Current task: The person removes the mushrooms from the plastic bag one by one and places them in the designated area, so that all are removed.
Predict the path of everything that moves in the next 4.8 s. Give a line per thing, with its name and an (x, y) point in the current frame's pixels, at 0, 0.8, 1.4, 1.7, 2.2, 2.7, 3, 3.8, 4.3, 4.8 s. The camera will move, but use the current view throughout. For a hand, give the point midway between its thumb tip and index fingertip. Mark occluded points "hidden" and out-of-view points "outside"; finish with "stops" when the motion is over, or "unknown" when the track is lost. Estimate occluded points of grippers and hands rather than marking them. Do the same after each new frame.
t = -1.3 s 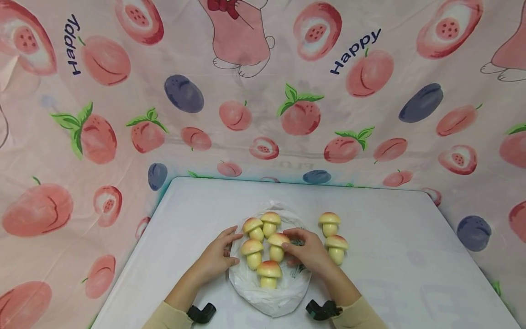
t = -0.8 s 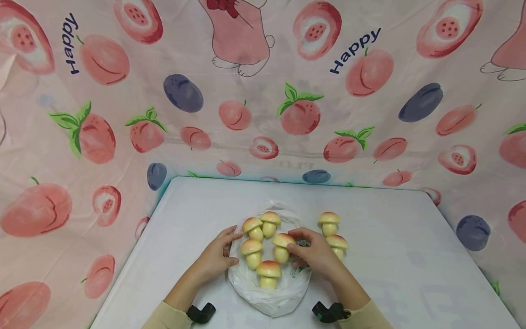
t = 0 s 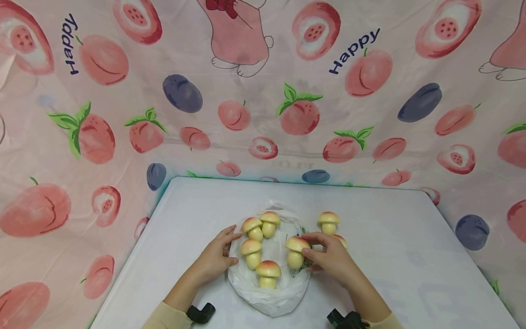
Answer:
yellow toy mushroom with reddish cap: (297, 251) (312, 260) (322, 267) (327, 271) (333, 278) (335, 278) stops
right hand: (302, 243) (318, 250) (328, 257) (333, 262) (337, 267) (340, 269) (342, 268) (343, 266) (347, 265) (352, 259)

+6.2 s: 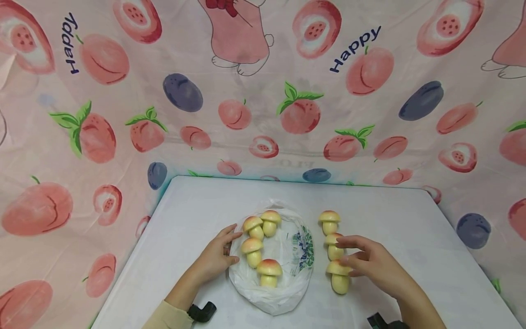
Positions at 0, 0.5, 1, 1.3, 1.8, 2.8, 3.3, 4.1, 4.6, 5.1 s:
yellow toy mushroom with reddish cap: (269, 273) (269, 273) (269, 273) (269, 273) (269, 273) (269, 273) (269, 273) (268, 271) (272, 267) (276, 262)
right hand: (337, 249) (319, 248) (303, 249) (295, 251) (287, 254) (278, 262) (275, 265) (270, 265) (275, 259) (280, 253)

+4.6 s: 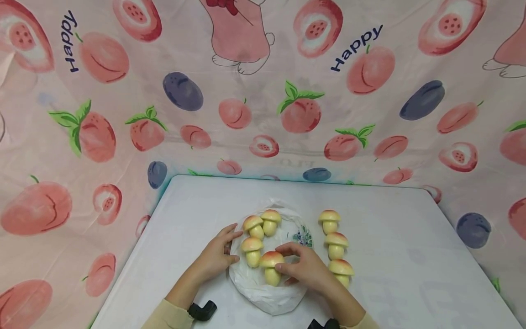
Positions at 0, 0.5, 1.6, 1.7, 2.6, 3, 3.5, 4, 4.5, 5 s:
yellow toy mushroom with reddish cap: (272, 267) (277, 261) (296, 253) (299, 251) (316, 241) (327, 236) (338, 231) (349, 226) (354, 224) (355, 227)
right hand: (276, 259) (280, 253) (300, 242) (302, 242) (320, 231) (331, 227) (342, 222) (353, 217) (358, 216) (359, 220)

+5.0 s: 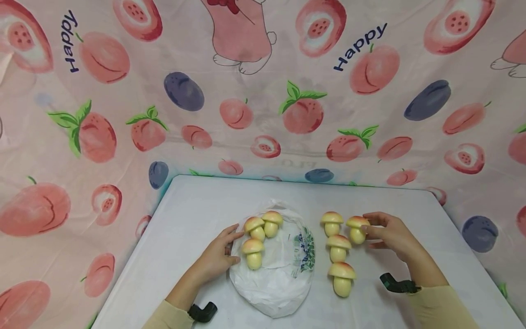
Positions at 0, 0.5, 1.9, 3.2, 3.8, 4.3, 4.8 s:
right hand: (362, 222) (361, 223) (357, 220) (366, 220) (369, 217) (364, 213) (350, 214)

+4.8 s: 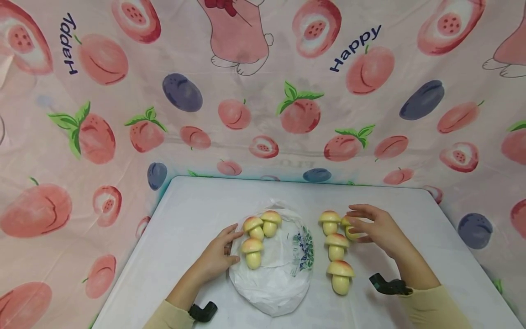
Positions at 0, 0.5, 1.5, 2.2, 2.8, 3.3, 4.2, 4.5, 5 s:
right hand: (347, 212) (331, 218) (300, 227) (281, 234) (271, 239) (266, 242) (256, 246) stops

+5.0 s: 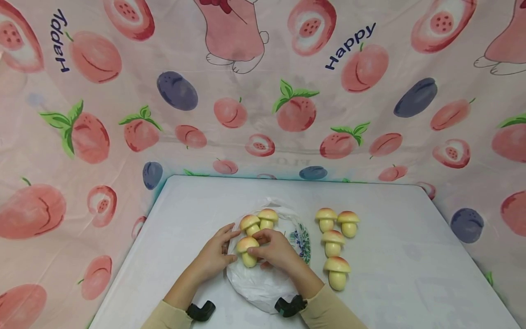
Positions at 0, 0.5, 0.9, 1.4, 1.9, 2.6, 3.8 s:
yellow toy mushroom with reddish cap: (248, 251) (248, 252) (252, 252) (259, 250) (266, 248) (277, 244) (305, 241)
right hand: (251, 245) (251, 245) (255, 245) (261, 243) (268, 241) (281, 236) (309, 233)

